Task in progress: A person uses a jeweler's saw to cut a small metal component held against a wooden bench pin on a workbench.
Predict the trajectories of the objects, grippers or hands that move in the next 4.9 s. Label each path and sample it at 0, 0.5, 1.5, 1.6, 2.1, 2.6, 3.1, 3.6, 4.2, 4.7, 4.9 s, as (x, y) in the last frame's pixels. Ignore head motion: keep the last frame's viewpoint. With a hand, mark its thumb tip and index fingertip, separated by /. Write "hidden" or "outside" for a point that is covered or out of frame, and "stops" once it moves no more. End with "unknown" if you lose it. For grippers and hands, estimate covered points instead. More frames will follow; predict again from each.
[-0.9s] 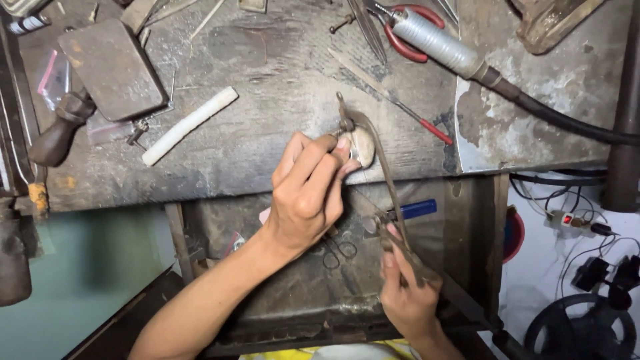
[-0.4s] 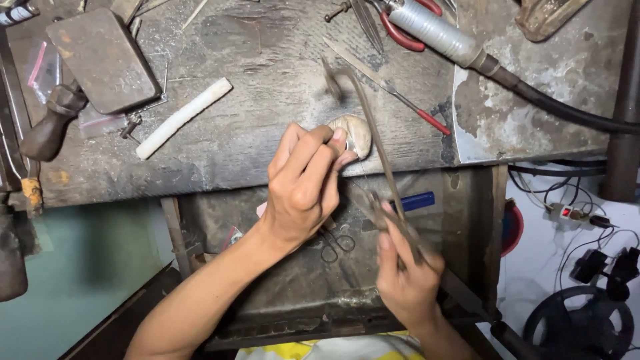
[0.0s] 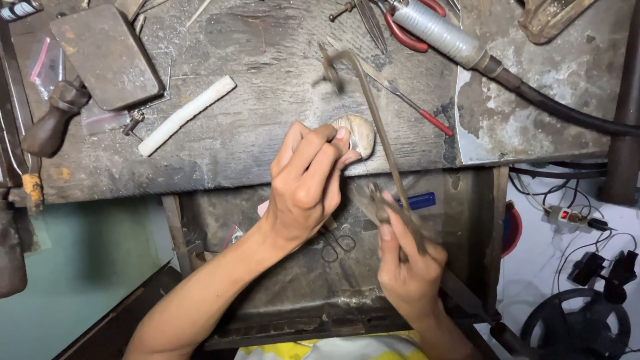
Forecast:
jeweler's saw: (389, 155) (392, 163) (396, 168) (398, 176) (397, 167) (387, 143) (403, 184) (397, 190) (361, 189) (363, 188) (362, 180)
small silver metal piece: (351, 142) (352, 141) (353, 142) (352, 142) (352, 142) (353, 140) (352, 143) (350, 145) (320, 146) stops
left hand: (351, 145)/(343, 146) (348, 145)/(342, 148) (348, 145)/(341, 152) (346, 144)/(341, 152) (345, 145)/(341, 154) (345, 144)/(342, 154) (346, 145)/(342, 154) (346, 147)/(340, 150) (314, 153)/(314, 149) (313, 148)/(315, 143) (306, 148)/(312, 150)
right hand: (386, 232)/(387, 210) (386, 236)/(388, 216) (395, 246)/(396, 222) (399, 248)/(400, 223) (400, 242)/(400, 221) (393, 227)/(391, 207) (400, 245)/(402, 224) (390, 254)/(394, 230) (360, 257)/(363, 233) (355, 258)/(356, 231) (354, 250)/(355, 224)

